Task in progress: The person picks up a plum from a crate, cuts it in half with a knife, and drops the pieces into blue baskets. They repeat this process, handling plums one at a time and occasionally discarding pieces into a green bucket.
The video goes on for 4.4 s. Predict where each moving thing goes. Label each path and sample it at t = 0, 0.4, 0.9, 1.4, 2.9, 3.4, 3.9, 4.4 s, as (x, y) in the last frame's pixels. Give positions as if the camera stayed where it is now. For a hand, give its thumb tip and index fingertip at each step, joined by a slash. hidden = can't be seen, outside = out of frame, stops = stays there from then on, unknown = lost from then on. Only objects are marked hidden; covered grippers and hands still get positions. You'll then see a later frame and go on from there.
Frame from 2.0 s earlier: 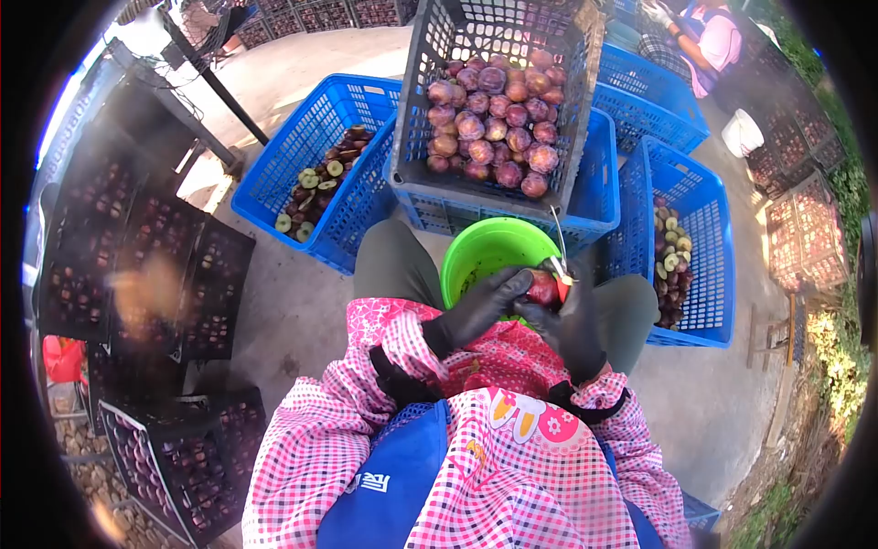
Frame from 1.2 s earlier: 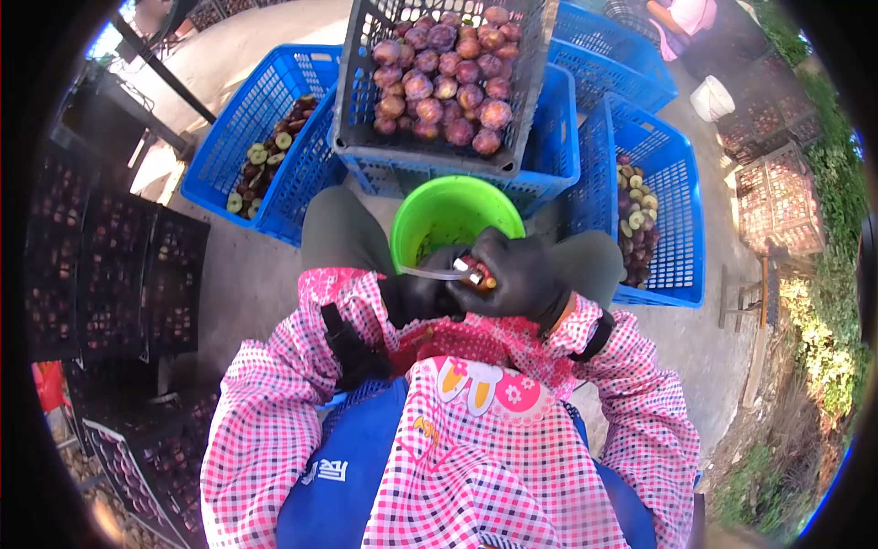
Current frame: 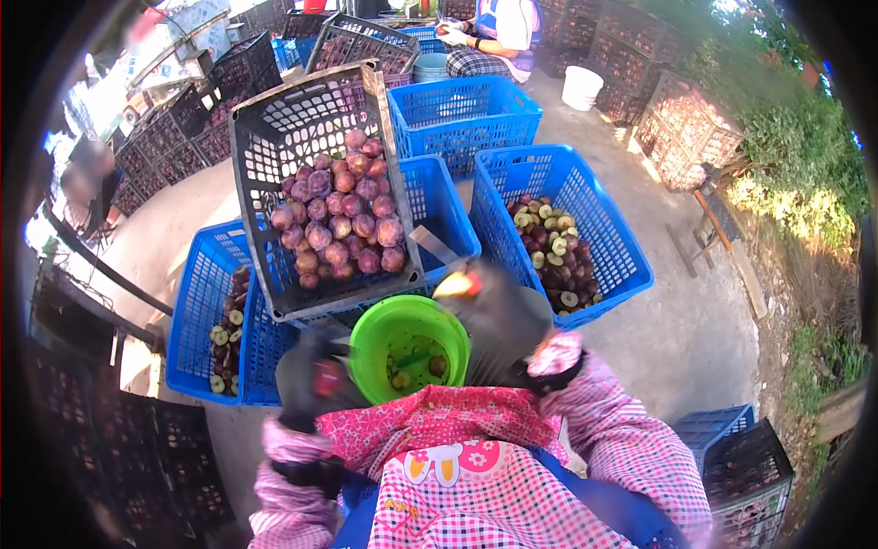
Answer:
red-handled curved knife: (447, 261) (560, 238) (552, 244) (432, 294) (398, 342) (408, 315) (417, 313) (426, 302)
red-purple plum: hidden hidden hidden (387, 316) (387, 387) (391, 364) (401, 359) (378, 353)
left hand: (308, 335)/(332, 332) (294, 259)/(282, 249) (395, 239)/(388, 214) (363, 305)/(386, 302) (372, 364)/(394, 366) (392, 334)/(404, 340) (401, 331)/(412, 336) (351, 345)/(383, 336)
right hand: (440, 307)/(450, 282) (546, 248)/(553, 249) (546, 256)/(554, 258) (428, 324)/(438, 286) (400, 364)/(404, 349) (408, 331)/(409, 330) (415, 325)/(416, 328) (427, 329)/(421, 327)

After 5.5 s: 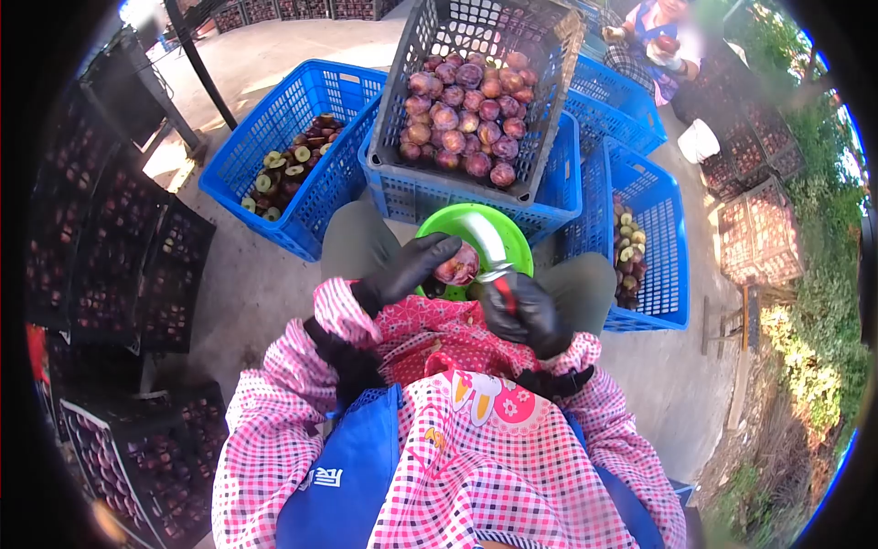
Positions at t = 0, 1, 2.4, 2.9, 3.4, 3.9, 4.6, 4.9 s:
red-handled curved knife: (495, 264) (502, 252) (514, 260) (512, 262) hidden hidden (536, 216) (542, 219)
red-purple plum: (457, 264) (494, 238) (510, 232) (512, 232) (512, 241) (515, 227) (510, 241) (511, 249)
left hand: (451, 229)/(461, 242) (499, 249)/(495, 222) (513, 233)/(509, 212) (515, 237)/(505, 211) (517, 262)/(510, 222) (525, 257)/(519, 213) (481, 224)/(491, 223) (483, 220)/(494, 230)
right hand: (484, 271)/(477, 298) (511, 276)/(515, 279) (506, 276)/(508, 273) (505, 274)/(505, 273) (517, 278)/(510, 288) (515, 284)/(512, 272) (495, 246)/(521, 228) (491, 246)/(513, 229)

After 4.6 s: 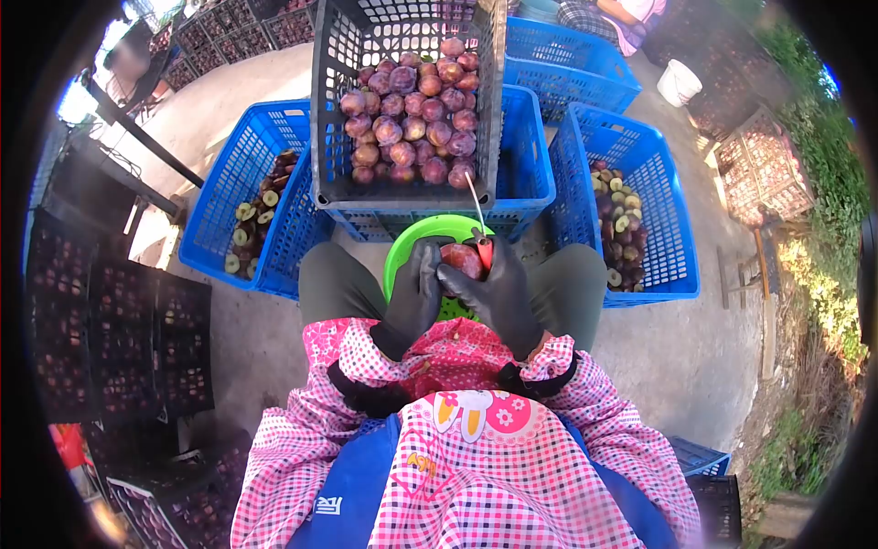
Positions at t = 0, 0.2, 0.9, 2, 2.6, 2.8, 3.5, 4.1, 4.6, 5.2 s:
red-handled curved knife: (481, 231) (488, 233) (432, 281) (445, 263) (641, 185) (610, 186) (474, 238) (441, 271) (482, 280) (448, 282)
red-purple plum: (461, 262) (464, 270) (443, 294) (427, 329) hidden hidden hidden hidden hidden hidden
red-purple plum: hidden hidden hidden hidden hidden hidden (428, 264) (432, 285) (430, 261) (432, 264)
plum half: hidden hidden hidden (453, 293) (631, 199) hidden hidden hidden hidden hidden
left hand: (425, 252)/(443, 242) (429, 245)/(449, 249) (444, 298)/(462, 284) (430, 282)/(458, 273) (353, 138)/(342, 123) (412, 167)/(403, 141) (402, 257)/(432, 251) (407, 274)/(442, 275) (411, 257)/(437, 244) (425, 267)/(434, 244)
right hand: (438, 277)/(470, 245) (434, 278)/(461, 248) (428, 324)/(438, 274) (446, 302)/(444, 286) (626, 192)/(629, 196) (597, 196)/(603, 196) (477, 259)/(463, 267) (450, 301)/(464, 301) (493, 293)/(479, 324) (454, 304)/(464, 303)

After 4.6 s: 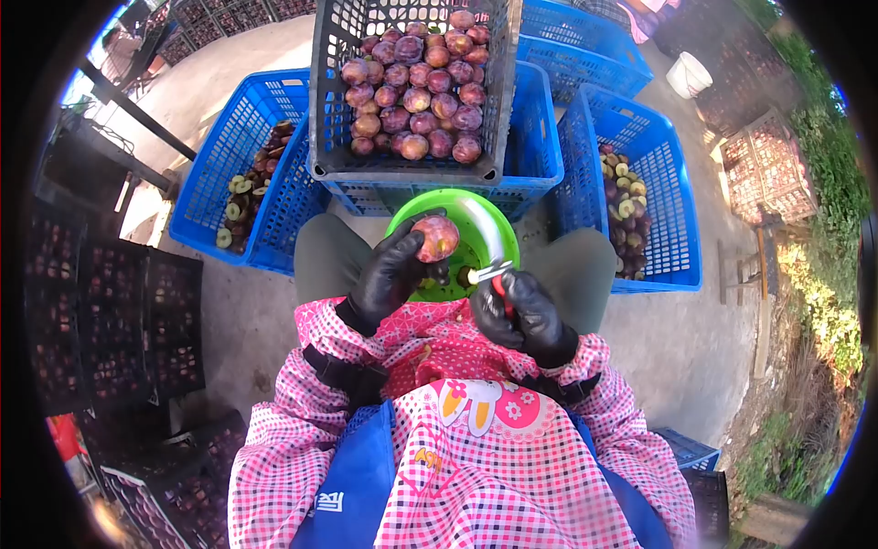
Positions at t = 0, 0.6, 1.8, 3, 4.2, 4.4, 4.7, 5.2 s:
red-handled curved knife: (492, 261) (453, 261) (457, 261) (479, 233) (499, 204) (659, 164) (607, 172) (528, 179)
red-purple plum: (435, 237) (436, 241) (448, 243) (467, 265) (415, 278) hidden hidden hidden
red-orange plum: (413, 147) (413, 147) (413, 147) (413, 147) (413, 147) (413, 147) (420, 152) (437, 165)
plum half: hidden hidden hidden hidden (491, 226) (638, 178) hidden hidden
left hand: (415, 233)/(442, 220) (429, 244)/(438, 220) (450, 253)/(449, 216) (438, 240)/(464, 244) (396, 219)/(425, 238) (278, 166)/(260, 155) (419, 156)/(409, 130) (419, 161)/(445, 162)
right hand: (505, 275)/(487, 307) (459, 285)/(469, 284) (458, 288)/(462, 278) (437, 276)/(472, 248) (485, 236)/(500, 209) (625, 176)/(646, 164) (585, 188)/(600, 183) (522, 208)/(516, 203)

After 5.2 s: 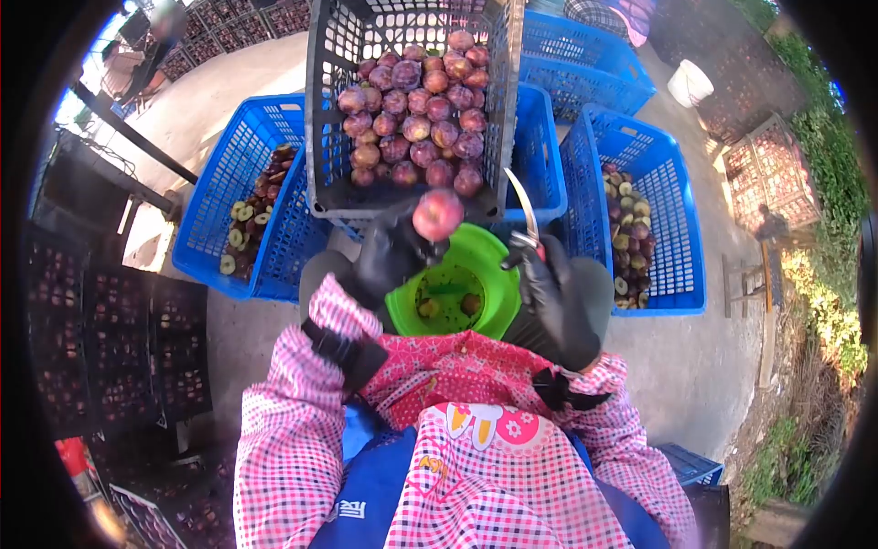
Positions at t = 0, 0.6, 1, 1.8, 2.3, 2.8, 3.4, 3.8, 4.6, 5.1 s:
red-handled curved knife: (531, 224) (474, 295) (479, 298) (475, 304) (480, 296) (453, 304) (468, 300) (468, 305) (528, 274) (479, 296)
red-orange plum: (438, 214) (453, 307) (453, 312) (460, 314) (433, 287) (434, 286) (452, 288) (454, 289) (442, 289) (471, 320)
left hand: (418, 209)/(446, 206) (428, 296)/(461, 304) (426, 300)/(461, 305) (448, 307)/(468, 294) (422, 288)/(436, 257) (430, 294)/(437, 262) (454, 302)/(448, 262) (453, 300)/(456, 268) (442, 297)/(448, 274) (458, 307)/(476, 309)
right hand: (525, 256)/(518, 247) (476, 325)/(486, 328) (482, 327)/(482, 326) (477, 334)/(487, 329) (478, 322)/(477, 324) (456, 333)/(467, 333) (457, 329)/(461, 315) (460, 332)/(466, 321) (480, 318)/(500, 295) (444, 341)/(478, 301)

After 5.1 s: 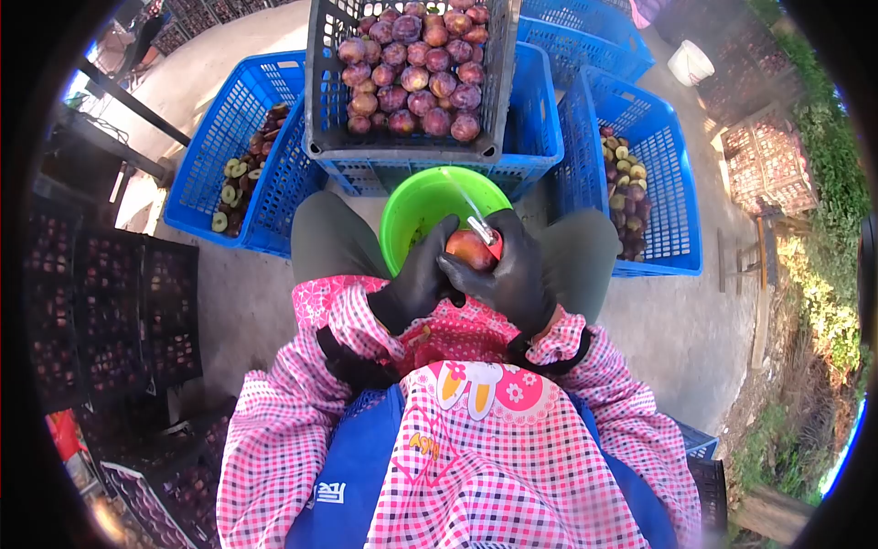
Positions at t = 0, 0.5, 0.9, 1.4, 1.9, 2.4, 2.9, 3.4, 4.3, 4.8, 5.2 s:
red-handled curved knife: (479, 222) (524, 161) (629, 146) (620, 153) (517, 155) (446, 223) (445, 226) (477, 207) (456, 238) stops
red-orange plum: (469, 251) (442, 234) (338, 187) hidden hidden hidden hidden hidden hidden hidden hidden
red-purple plum: (465, 128) (465, 128) (465, 128) (474, 120) (462, 179) (429, 237) (436, 242) (447, 260) (446, 226) stops
plum half: hidden (506, 210) (591, 186) hidden hidden hidden hidden hidden hidden hidden hidden
left hand: (456, 236)/(474, 242) (437, 222)/(461, 237) (302, 181)/(329, 172) (481, 129)/(474, 112) (426, 161)/(467, 172) (399, 212)/(442, 219) (408, 215)/(454, 230) (441, 206)/(459, 253) (447, 236)/(448, 211) (432, 219)/(455, 215) (430, 216)/(458, 212)
right hand: (442, 269)/(477, 229) (533, 189)/(496, 192) (615, 183)/(601, 168) (610, 167)/(611, 166) (511, 184)/(493, 177) (453, 255)/(463, 243) (453, 257)/(468, 250) (470, 242)/(466, 236) (462, 265)/(475, 261) stops

